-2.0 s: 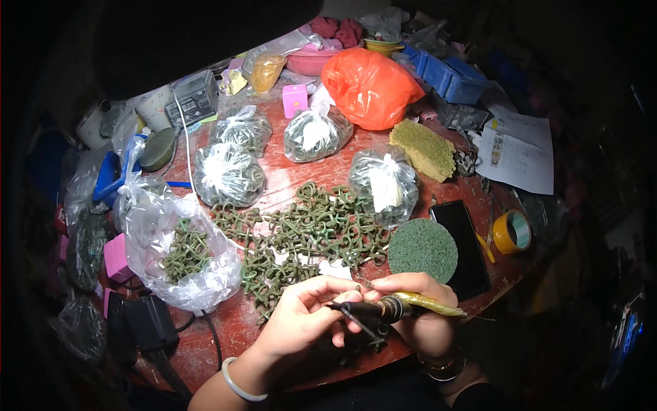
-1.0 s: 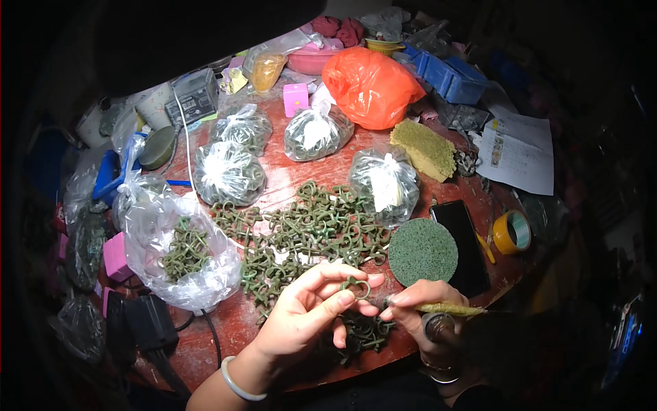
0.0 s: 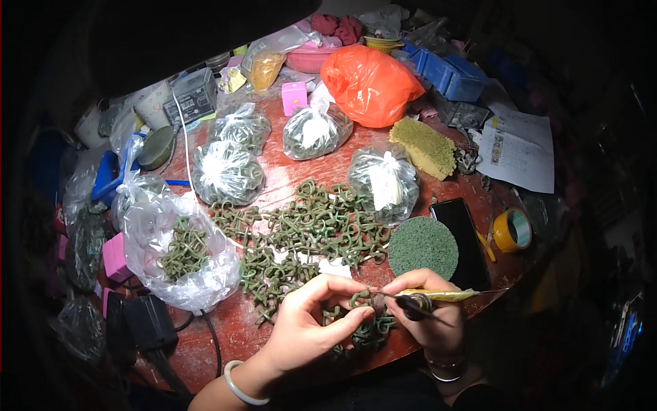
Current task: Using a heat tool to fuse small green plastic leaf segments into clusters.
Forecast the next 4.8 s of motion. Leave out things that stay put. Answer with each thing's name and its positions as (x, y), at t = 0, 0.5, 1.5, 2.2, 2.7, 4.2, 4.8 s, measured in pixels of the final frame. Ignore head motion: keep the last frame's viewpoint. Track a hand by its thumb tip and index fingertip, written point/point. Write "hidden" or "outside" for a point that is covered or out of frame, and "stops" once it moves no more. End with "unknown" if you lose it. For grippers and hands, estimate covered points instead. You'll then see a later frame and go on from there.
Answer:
green plastic ring piece: (361, 300) (353, 297) (377, 303) (370, 301) (375, 311) (367, 303) (370, 307)
black soldering iron: (417, 305) (441, 292) (417, 304) (444, 316) (441, 300) (461, 303) (448, 322)
yellow-handled scraper knife: (439, 295) (454, 283) (437, 304) (446, 302) (430, 293) (451, 293) (447, 301)
right hand: (387, 304)/(390, 293) (401, 296)/(403, 286) (390, 293)/(396, 279) (395, 316)/(399, 299) (393, 309)/(392, 302) (409, 303)/(417, 291) (395, 314)/(403, 304)

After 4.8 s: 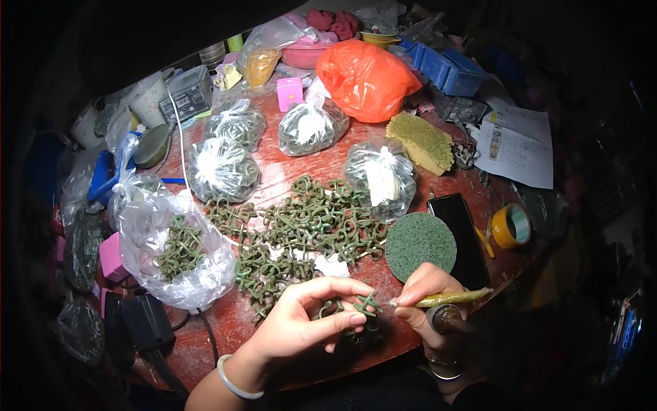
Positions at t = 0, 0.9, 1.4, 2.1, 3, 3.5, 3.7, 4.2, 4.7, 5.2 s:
black soldering iron: (447, 320) (433, 317) (440, 321) (431, 311) (442, 298) (445, 297) (476, 268) (463, 275) (457, 266) (422, 286)
yellow-handled scraper knife: (446, 298) (443, 301) (440, 303) (436, 297) (427, 288) (437, 278) (447, 269) (436, 274) (432, 278) (441, 284)
left hand: (359, 318)/(368, 291) (356, 311)/(367, 279) (353, 311)/(368, 279) (354, 316)/(368, 282) (361, 313)/(373, 292) (368, 322)/(379, 308) (365, 314)/(379, 304) (357, 305)/(377, 303) (356, 308)/(375, 315) (354, 301)/(372, 309)
right hand: (393, 312)/(401, 301) (390, 303)/(401, 291) (386, 309)/(396, 295) (382, 300)/(395, 291) (388, 294)/(399, 280) (393, 299)/(396, 291) (417, 283)/(415, 278) (406, 282)/(409, 275) (407, 301)/(406, 290) (383, 290)/(394, 269)

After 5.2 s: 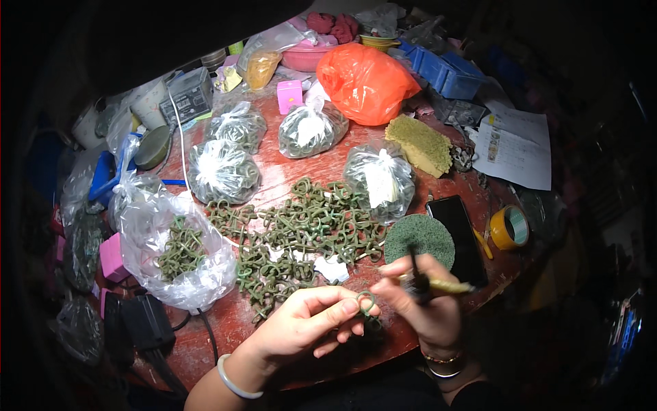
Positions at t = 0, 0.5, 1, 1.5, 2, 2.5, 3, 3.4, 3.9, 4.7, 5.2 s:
green plastic ring piece: (366, 304) (365, 302) (360, 299) (352, 289) (361, 286) (362, 288) (355, 288) (355, 306) (353, 311) (355, 310) (358, 307)
black soldering iron: (420, 287) (423, 268) (430, 295) (453, 271) (404, 266) (403, 272) (400, 289) (416, 315) (406, 319) (440, 291) (445, 298)
yellow-handled scraper knife: (439, 285) (432, 278) (423, 286) (444, 276) (428, 282) (430, 284) (431, 306) (444, 322) (437, 323) (469, 308) (475, 314)
left hand: (353, 302)/(371, 309) (355, 303)/(369, 302) (351, 301)/(360, 306) (341, 292)/(357, 292) (351, 295)/(351, 297) (351, 302)/(351, 293) (352, 305)/(355, 290) (348, 313)/(351, 307) (345, 319)/(350, 308) (352, 320)/(349, 307) (352, 313)/(357, 300)
right hand: (382, 291)/(392, 271) (392, 275)/(389, 262) (385, 298)/(380, 289) (407, 279)/(408, 265) (376, 287)/(382, 263) (379, 290)/(385, 268) (384, 309)/(395, 282) (417, 326)/(426, 309) (411, 329)/(420, 313) (443, 304)/(455, 290) (447, 309)/(461, 296)

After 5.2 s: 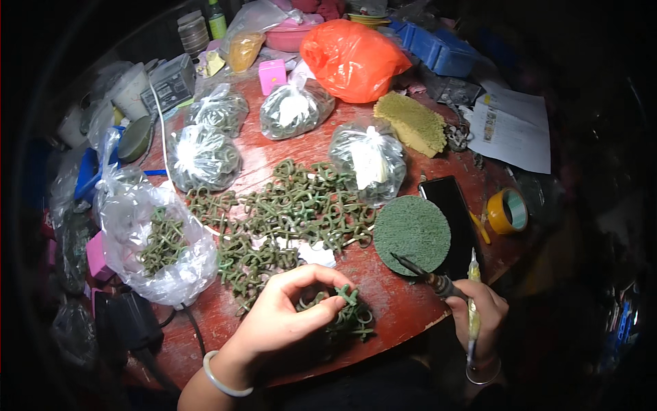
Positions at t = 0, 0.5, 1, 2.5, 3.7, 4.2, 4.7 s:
black soldering iron: (441, 286) (406, 305) (406, 305) (408, 306) (408, 307) (406, 307) (407, 297)
yellow-handled scraper knife: (473, 303) (439, 312) stops
right hand: (443, 298)/(458, 284) (411, 316)/(420, 300) stops

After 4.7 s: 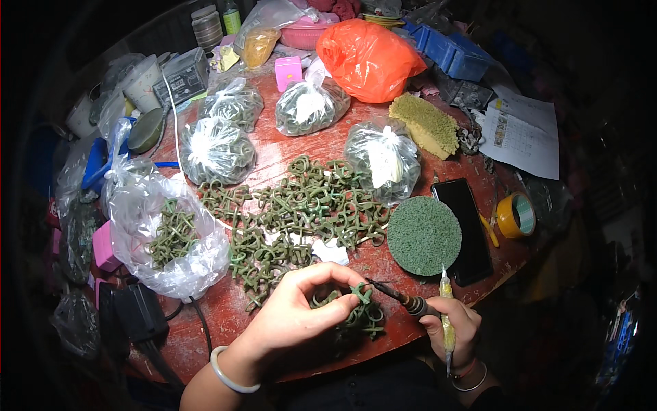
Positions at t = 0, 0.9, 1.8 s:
green plastic ring piece: (361, 294) (360, 287) (346, 269)
black soldering iron: (417, 297) (420, 279) (379, 275)
yellow-handled scraper knife: (446, 310) (445, 301) (411, 305)
left hand: (353, 301)/(360, 288) (356, 299)/(357, 286) (350, 284)/(355, 280)

